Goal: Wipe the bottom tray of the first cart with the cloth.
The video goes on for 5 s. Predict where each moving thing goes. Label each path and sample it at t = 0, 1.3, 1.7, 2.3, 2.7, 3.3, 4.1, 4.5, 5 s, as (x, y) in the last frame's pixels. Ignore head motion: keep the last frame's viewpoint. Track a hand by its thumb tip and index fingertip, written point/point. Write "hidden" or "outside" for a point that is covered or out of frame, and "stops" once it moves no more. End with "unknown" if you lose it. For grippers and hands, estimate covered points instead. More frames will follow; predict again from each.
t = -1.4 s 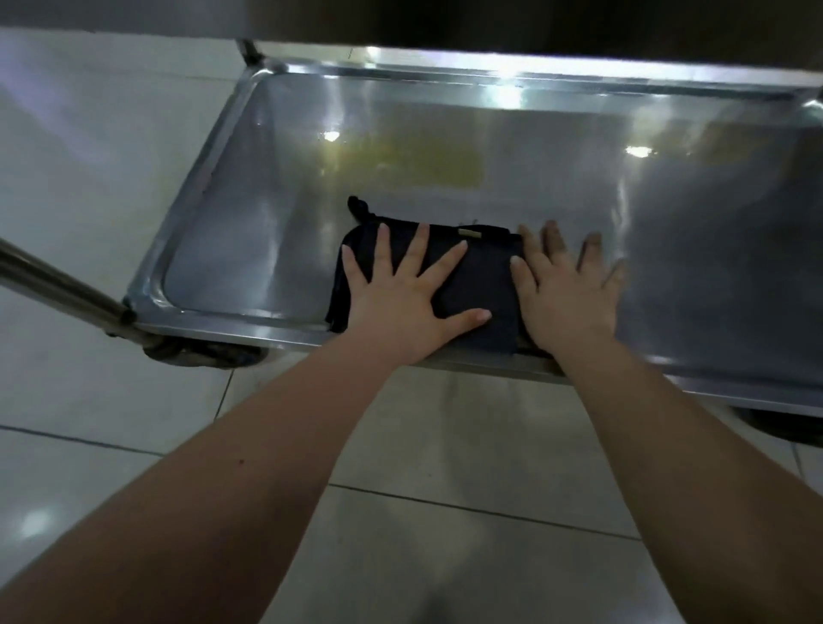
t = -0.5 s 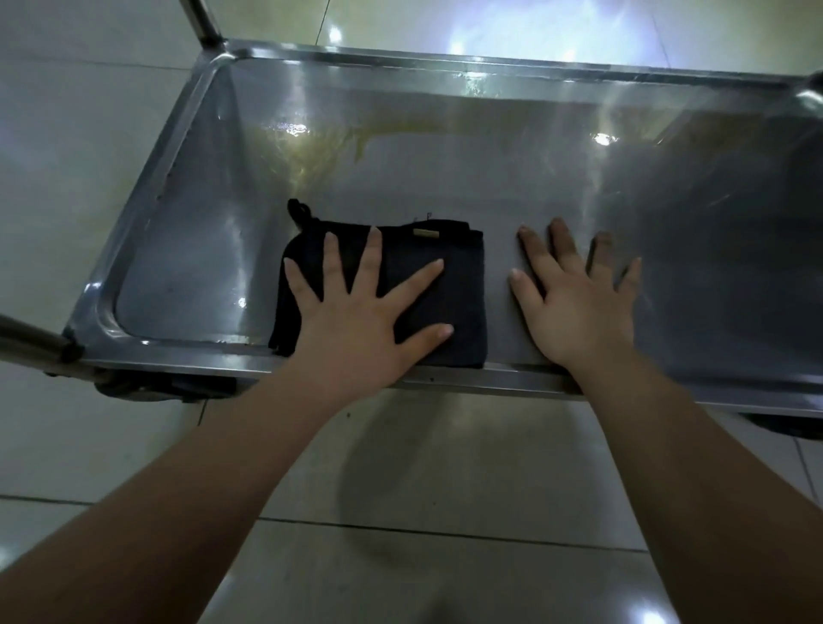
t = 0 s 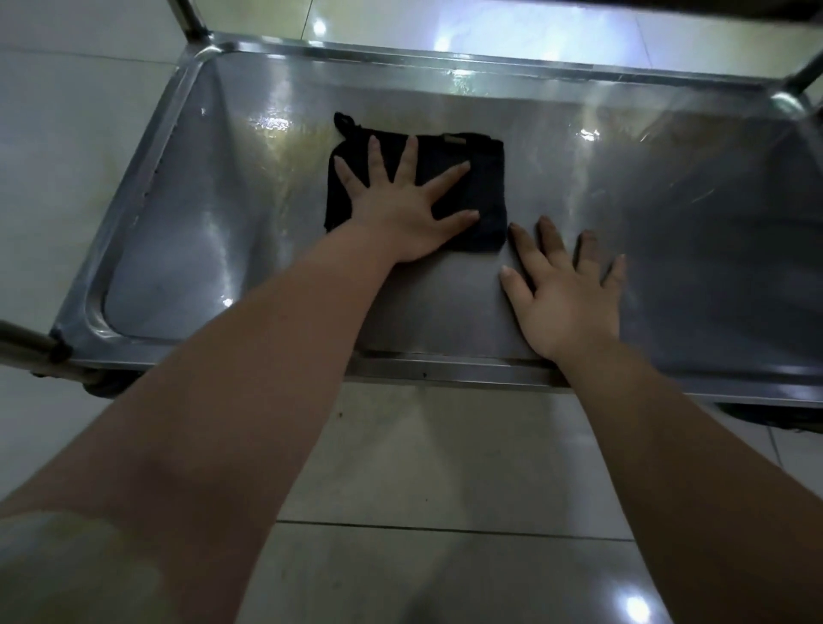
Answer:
dark folded cloth: (417, 190) (307, 294) (288, 245) (256, 301) (300, 188) (268, 292) (270, 177) (207, 303) (223, 179)
left hand: (477, 214)/(463, 163) (384, 312)/(365, 244) (370, 261)/(347, 196) (335, 330)/(320, 260) (377, 208)/(356, 154) (349, 314)/(332, 243) (337, 203)/(323, 154) (280, 338)/(273, 266) (296, 202)/(283, 148)
right hand: (505, 266)/(517, 222) (439, 247)/(449, 210) (403, 274)/(406, 224) (406, 269)/(418, 216) (406, 269)/(414, 219) (390, 264)/(411, 219) (388, 260)/(399, 217) (371, 275)/(383, 222) (364, 277)/(373, 224)

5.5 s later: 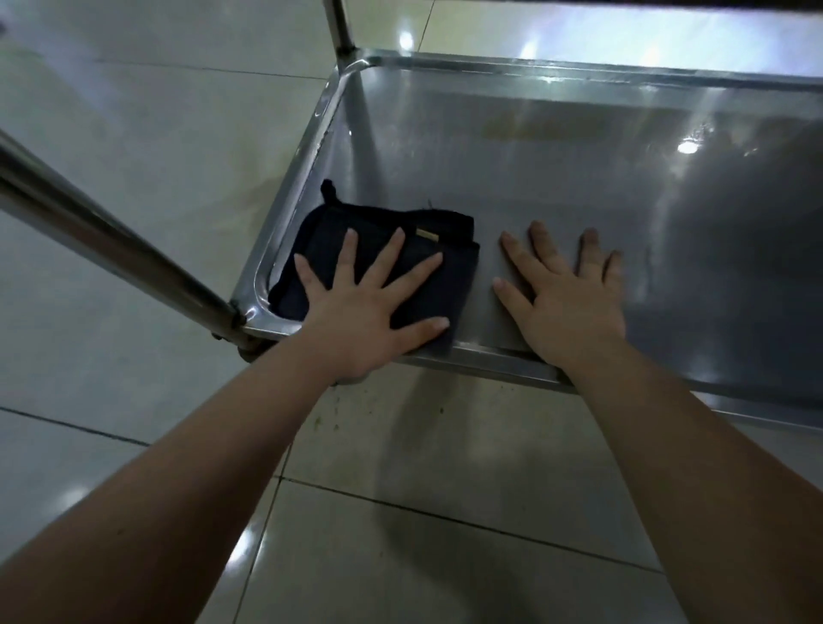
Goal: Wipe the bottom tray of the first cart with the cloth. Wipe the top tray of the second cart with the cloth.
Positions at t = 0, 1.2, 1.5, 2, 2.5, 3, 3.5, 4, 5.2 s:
dark folded cloth: (378, 277) (507, 270) (514, 289) (609, 195) (611, 267) (704, 295) outside outside hidden
left hand: (442, 315)/(434, 248) (586, 317)/(568, 243) (598, 341)/(576, 260) (709, 227)/(671, 166) (699, 319)/(675, 240) (806, 353)/(771, 267) outside outside unknown
right hand: (498, 279)/(510, 229) (615, 269)/(636, 223) (722, 287)/(736, 241) (718, 284)/(741, 235) (737, 302)/(746, 250) outside outside outside unknown

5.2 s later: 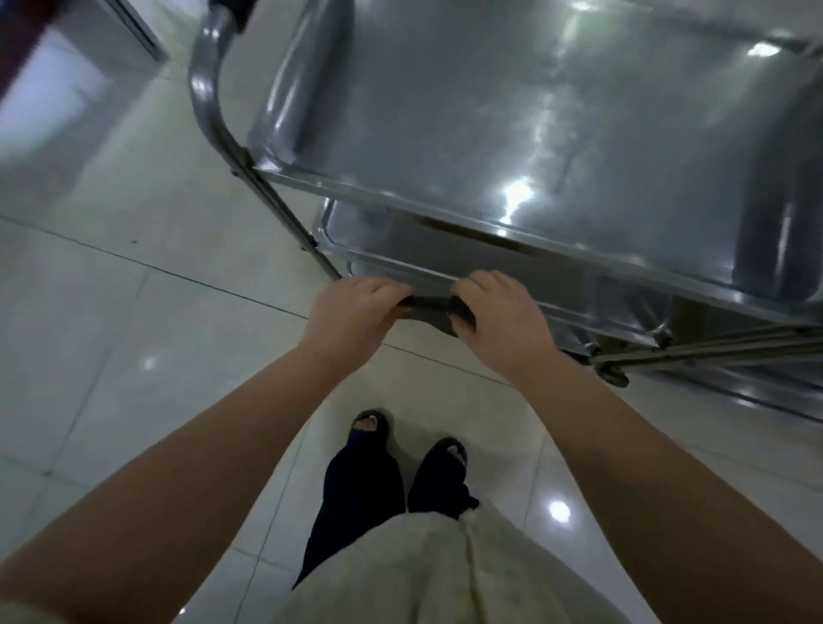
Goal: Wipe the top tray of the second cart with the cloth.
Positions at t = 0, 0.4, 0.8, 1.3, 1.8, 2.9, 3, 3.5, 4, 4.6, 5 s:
dark folded cloth: (431, 310) (178, 248) outside outside outside outside outside outside outside outside (539, 69)
left hand: (395, 308)/(403, 291) (141, 264)/(136, 251) outside outside outside outside outside outside outside outside (568, 93)/(563, 109)
right hand: (452, 313)/(456, 297) (226, 220)/(221, 218) outside outside outside outside outside outside outside outside (522, 39)/(517, 53)

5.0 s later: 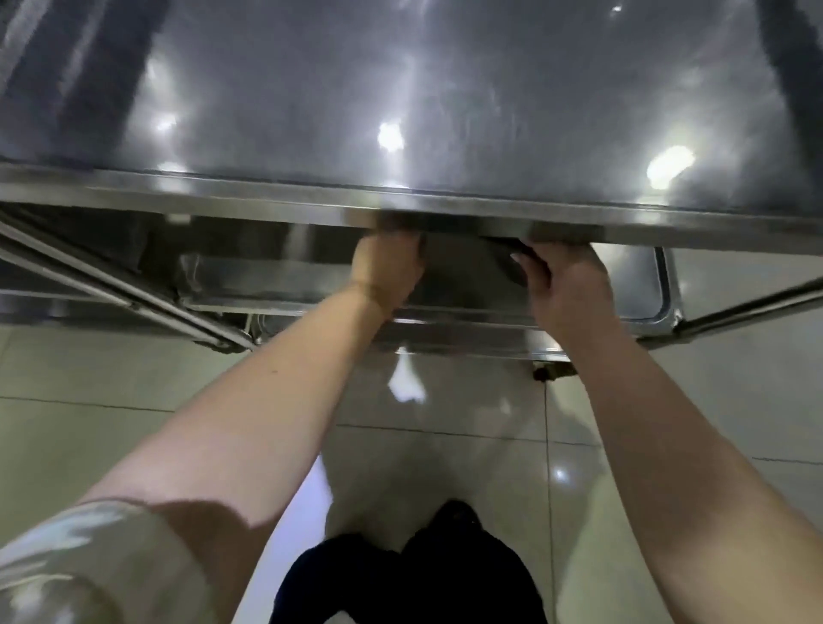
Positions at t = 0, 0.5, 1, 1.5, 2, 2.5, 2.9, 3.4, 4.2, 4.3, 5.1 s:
dark folded cloth: (469, 257) (472, 269) (586, 269) (498, 259) (606, 281) (570, 283) (566, 284) (624, 247) (629, 291) (576, 286) (408, 250)
left hand: (413, 235)/(412, 231) (432, 293)/(438, 276) (428, 250)/(429, 221) (414, 243)/(420, 217) (480, 257)/(485, 232) (474, 256)/(480, 230) (476, 257)/(484, 231) (480, 255)/(487, 229) (479, 255)/(488, 231) (474, 248)/(482, 224) (453, 256)/(435, 217)
right hand: (525, 248)/(522, 235) (466, 278)/(475, 281) (547, 262)/(572, 234) (462, 269)/(474, 233) (562, 274)/(582, 246) (528, 288)/(545, 253) (520, 284)/(539, 251) (580, 238)/(601, 211) (582, 288)/(600, 255) (533, 286)/(551, 251) (525, 277)/(542, 249)

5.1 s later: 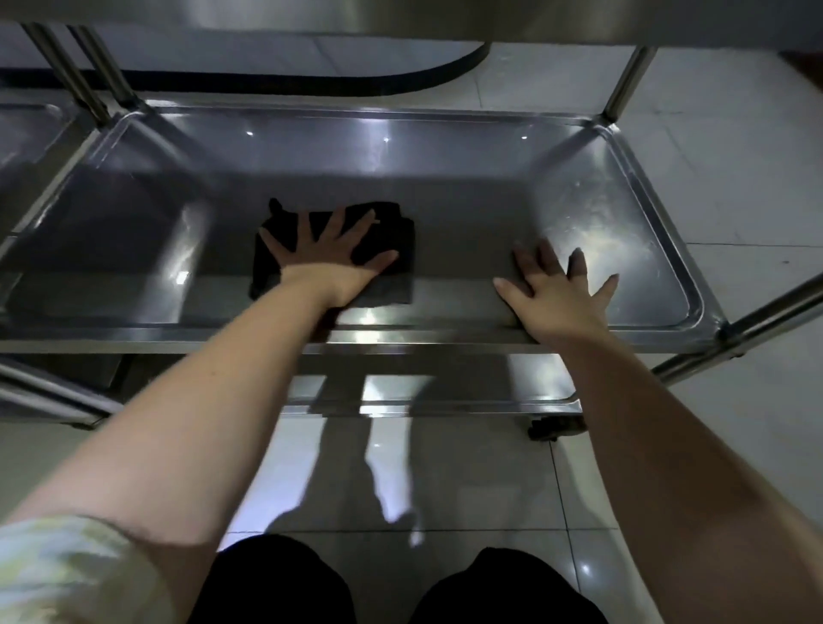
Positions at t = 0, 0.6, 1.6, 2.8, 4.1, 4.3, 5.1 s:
dark folded cloth: (334, 255) (320, 290) (273, 272) (49, 298) (59, 293) (150, 305) (301, 292)
left hand: (395, 255)/(370, 212) (380, 301)/(369, 246) (352, 281)/(338, 233) (142, 286)/(121, 244) (146, 289)/(129, 244) (236, 300)/(213, 252) (386, 310)/(366, 257)
right hand: (500, 279)/(517, 244) (473, 270)/(493, 237) (373, 285)/(393, 241) (302, 260)/(320, 226) (266, 280)/(276, 236) (275, 282)/(282, 240) (404, 295)/(415, 250)

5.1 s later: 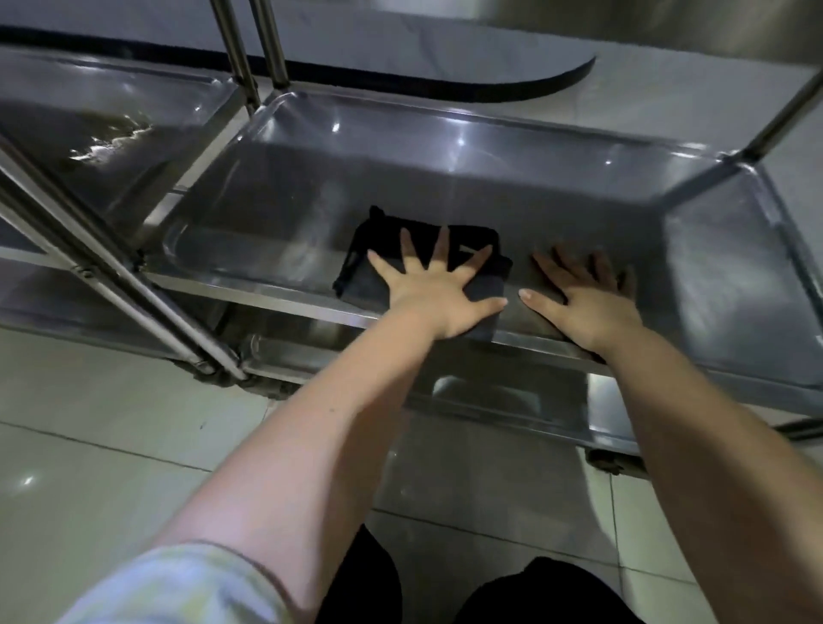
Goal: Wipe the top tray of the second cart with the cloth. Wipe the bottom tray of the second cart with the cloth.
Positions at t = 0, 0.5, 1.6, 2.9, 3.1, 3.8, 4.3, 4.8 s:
dark folded cloth: (426, 274) (326, 261) (210, 252) (515, 311) (556, 399) (596, 371) (571, 399) (566, 341)
left hand: (508, 304)/(490, 251) (412, 274)/(384, 227) (283, 260)/(266, 216) (442, 277)/(471, 242) (499, 377)/(532, 355) (562, 384)/(580, 366) (508, 370)/(510, 342) (503, 365)/(507, 338)
right hand: (522, 293)/(534, 253) (519, 295)/(533, 254) (382, 276)/(399, 235) (560, 261)/(556, 234) (592, 408)/(593, 374) (616, 399)/(616, 385) (540, 394)/(555, 368) (528, 337)/(543, 312)

